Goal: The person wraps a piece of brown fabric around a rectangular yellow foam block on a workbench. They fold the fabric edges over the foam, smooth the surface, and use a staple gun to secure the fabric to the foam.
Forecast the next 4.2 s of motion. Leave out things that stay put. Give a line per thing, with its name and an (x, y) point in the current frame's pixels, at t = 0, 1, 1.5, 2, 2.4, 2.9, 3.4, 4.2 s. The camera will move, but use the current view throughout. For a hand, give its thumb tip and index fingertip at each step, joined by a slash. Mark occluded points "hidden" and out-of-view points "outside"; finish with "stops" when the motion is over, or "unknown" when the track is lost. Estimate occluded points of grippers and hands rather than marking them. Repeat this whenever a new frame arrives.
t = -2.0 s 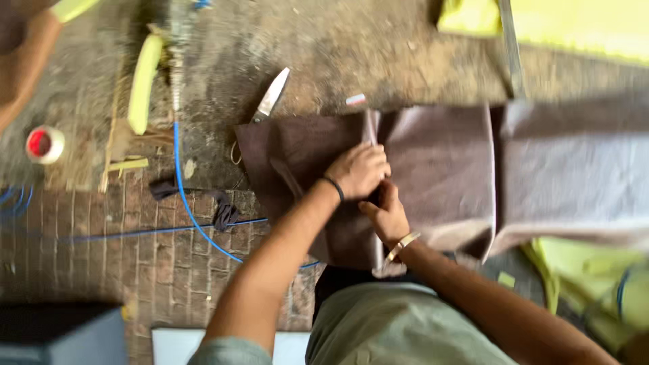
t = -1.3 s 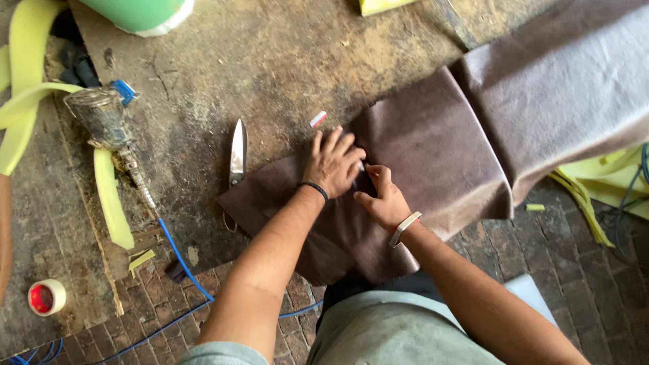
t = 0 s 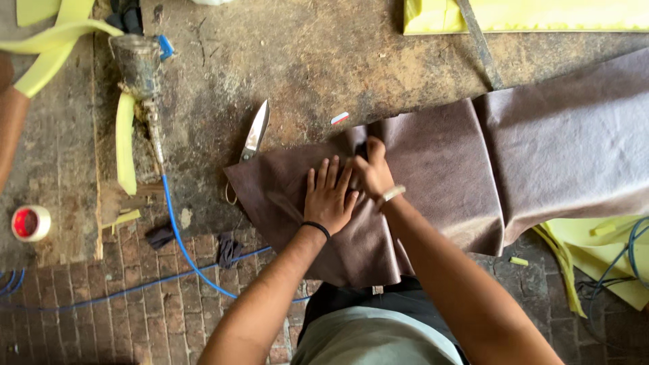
brown leather fabric sheet: (482, 170) (485, 162) (503, 143) (482, 153) stops
yellow foam block: hidden (291, 185) (329, 185) (331, 185) (346, 198) (309, 198) stops
metal glue spray gun with blue hose: (142, 86) (142, 86) (142, 86) (142, 86) (142, 86) (142, 86) (126, 78) (107, 93)
left hand: (356, 193)/(348, 161) (353, 197)/(356, 199) (308, 179)/(274, 176) (301, 180)/(277, 171) (341, 192)/(335, 176) (277, 196)/(270, 189) (192, 129)/(167, 118) (188, 179)/(177, 166)
right hand: (353, 159)/(373, 137) (416, 197)/(402, 184) (495, 148)/(506, 132) (364, 217)/(353, 185) (371, 208)/(368, 183) (365, 173)/(364, 160) (274, 171)/(272, 160) (147, 171)/(176, 130)

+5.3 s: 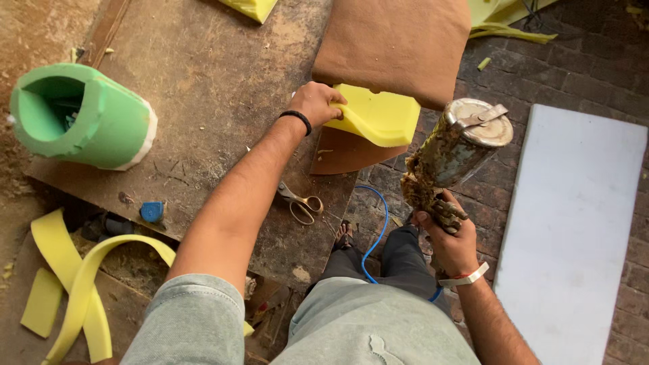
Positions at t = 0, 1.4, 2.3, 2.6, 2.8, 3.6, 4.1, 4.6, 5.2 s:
yellow foam block: (375, 116) (370, 129) (357, 139) (350, 131) (341, 129) (337, 122) stops
metal glue spray gun with blue hose: (451, 157) (471, 195) (558, 170) (550, 120) (523, 100) (560, 93) (475, 68) (467, 31) (475, 16)
left hand: (338, 116)/(342, 102) (335, 164)/(339, 142) (410, 141)/(384, 104) (382, 125)/(370, 102) (362, 119)/(358, 100) (378, 141)/(377, 110) (372, 138)/(370, 108) (383, 147)/(382, 116) (395, 147)/(388, 115)
right hand: (422, 213)/(433, 188) (434, 236)/(446, 210) (481, 226)/(486, 207) (477, 188)/(480, 166) (461, 172)/(466, 148) (489, 166)/(490, 144) (439, 130)/(437, 113) (429, 98)/(427, 86) (447, 104)/(443, 85)

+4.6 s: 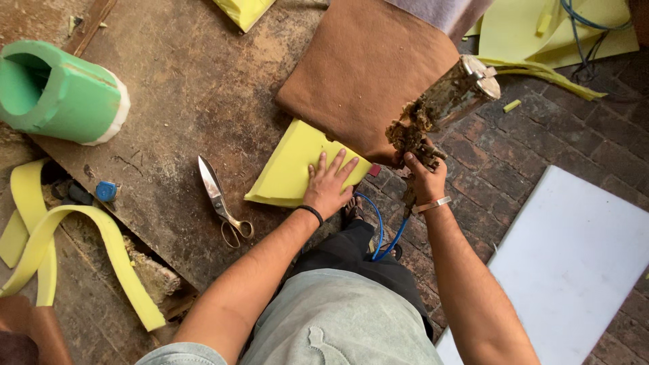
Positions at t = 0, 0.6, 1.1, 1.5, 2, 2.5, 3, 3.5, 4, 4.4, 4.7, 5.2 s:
brown leather fabric sheet: (375, 66) (375, 66) (375, 66) (375, 66) (375, 66) (375, 66) (392, 11) (355, 51) (367, 60) (378, 58) (377, 66) (375, 66)
metal glue spray gun with blue hose: (438, 114) (434, 118) (329, 105) (134, 191) (119, 210) (104, 221) (105, 226) stops
left hand: (349, 188)/(357, 157) (363, 191)/(365, 157) (326, 185)/(327, 173) (210, 233)/(204, 231) (173, 229)/(158, 233) (189, 231)/(163, 231) (303, 159)/(296, 155) (239, 226)/(225, 235) (311, 130)/(309, 123) (316, 126)/(313, 127) (313, 126)/(307, 120) (362, 176)/(345, 147)
right hand: (408, 154)/(413, 138) (414, 172)/(420, 149) (342, 160)/(342, 135) (196, 241)/(176, 200) (225, 218)/(219, 208) (344, 121)/(352, 109) (407, 50)/(418, 31) (329, 144)/(317, 130) (321, 152)/(316, 122) (320, 147)/(327, 126) (368, 179)/(373, 158) (346, 163)/(341, 138)

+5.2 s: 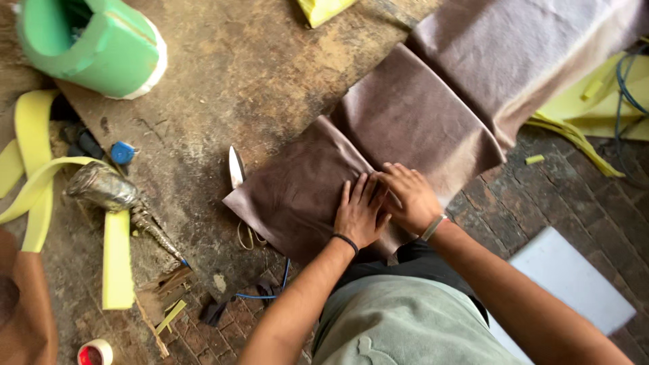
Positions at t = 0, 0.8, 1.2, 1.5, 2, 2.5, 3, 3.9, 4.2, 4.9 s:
brown leather fabric sheet: (436, 112) (440, 92) (440, 92) (427, 93) (425, 113) (396, 128) (395, 142) (407, 142) stops
left hand: (388, 213)/(378, 179) (384, 149)/(363, 117) (488, 79)/(477, 45) (503, 50)/(491, 12) (456, 13)/(432, 17) (421, 84)/(403, 76) (410, 67)/(395, 40) (429, 18)/(435, 4) (436, 13)/(442, 2) (428, 15)/(434, 8)
right hand: (378, 202)/(379, 173) (433, 130)/(439, 96) (569, 20)/outside (625, 12)/(603, 30) (552, 69)/(546, 57) (520, 128)/(508, 120) (525, 134)/(539, 125) (540, 114)/(554, 98) (540, 111)/(551, 100) (537, 117)/(548, 103)

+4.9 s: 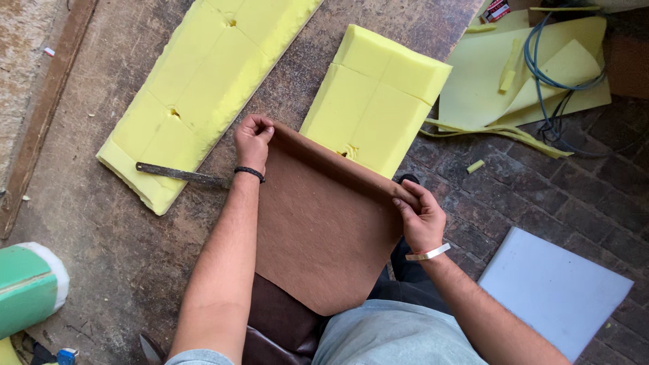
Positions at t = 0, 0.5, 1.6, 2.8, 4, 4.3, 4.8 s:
left hand: (271, 126)/(270, 124) (284, 122)/(274, 111) (359, 184)/(367, 168) (324, 179)/(334, 148) (310, 132)/(304, 127) (312, 129)/(305, 126) (309, 126)/(298, 127)
right hand: (397, 201)/(405, 183) (399, 188)/(407, 174) (363, 208)/(372, 173) (337, 203)/(334, 162) (313, 198)/(309, 154) (311, 198)/(312, 145) (309, 185)/(308, 143)

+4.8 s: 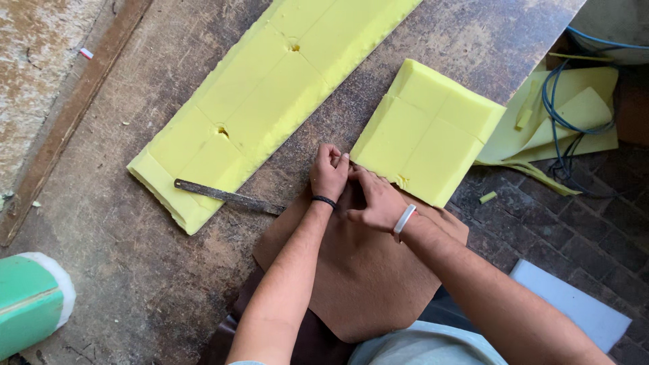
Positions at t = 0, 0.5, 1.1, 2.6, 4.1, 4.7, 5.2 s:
brown leather fabric sheet: (335, 274) (335, 278) (345, 272) (293, 276) (327, 212) (345, 209) (367, 184)
left hand: (346, 154)/(336, 154) (343, 152)/(334, 154) (338, 146)/(323, 138) (321, 266)/(287, 287) (402, 196)/(389, 185) (345, 172)/(344, 160) (348, 166)/(341, 153)
right hand: (349, 215)/(350, 173) (399, 223)/(415, 211) (422, 207)/(424, 197) (402, 184)/(375, 165) (450, 73)/(458, 56) (383, 213)/(372, 174) (344, 204)/(356, 164)

